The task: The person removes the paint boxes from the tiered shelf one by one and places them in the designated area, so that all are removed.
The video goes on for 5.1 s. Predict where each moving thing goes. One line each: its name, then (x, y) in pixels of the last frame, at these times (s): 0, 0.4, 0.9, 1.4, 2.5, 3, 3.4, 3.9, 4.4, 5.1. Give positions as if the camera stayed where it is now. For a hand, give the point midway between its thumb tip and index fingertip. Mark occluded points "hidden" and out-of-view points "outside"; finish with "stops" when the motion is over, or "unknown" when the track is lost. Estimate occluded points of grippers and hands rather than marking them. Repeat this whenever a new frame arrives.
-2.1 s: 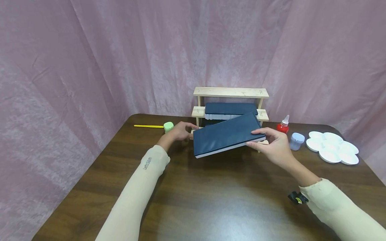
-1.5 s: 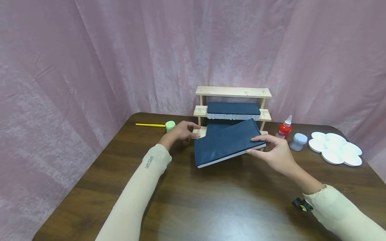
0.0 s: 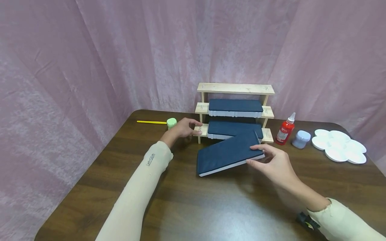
wide dark blue paint box: (230, 153) (228, 155) (227, 158) (224, 160) (218, 162) (221, 157) stops
right hand: (246, 154) (249, 151) (252, 155) (249, 156) (241, 163) (243, 159) (242, 161) stops

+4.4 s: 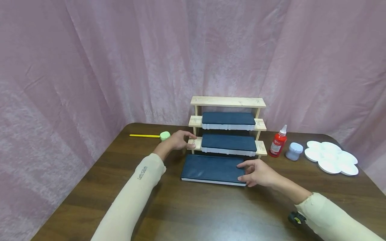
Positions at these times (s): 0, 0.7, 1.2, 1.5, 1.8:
right hand: (235, 173) (235, 174) (238, 167) (240, 156) (244, 145)

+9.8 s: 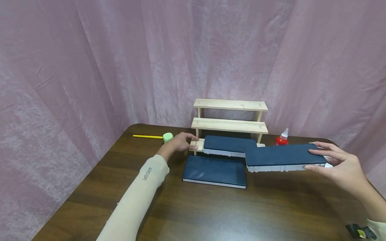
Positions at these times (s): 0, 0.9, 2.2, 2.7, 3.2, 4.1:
narrow dark blue paint box with white base: (285, 157) (284, 168) (279, 172) (278, 172) stops
right hand: (305, 158) (301, 167) (297, 173) (295, 173) (293, 173) (291, 176)

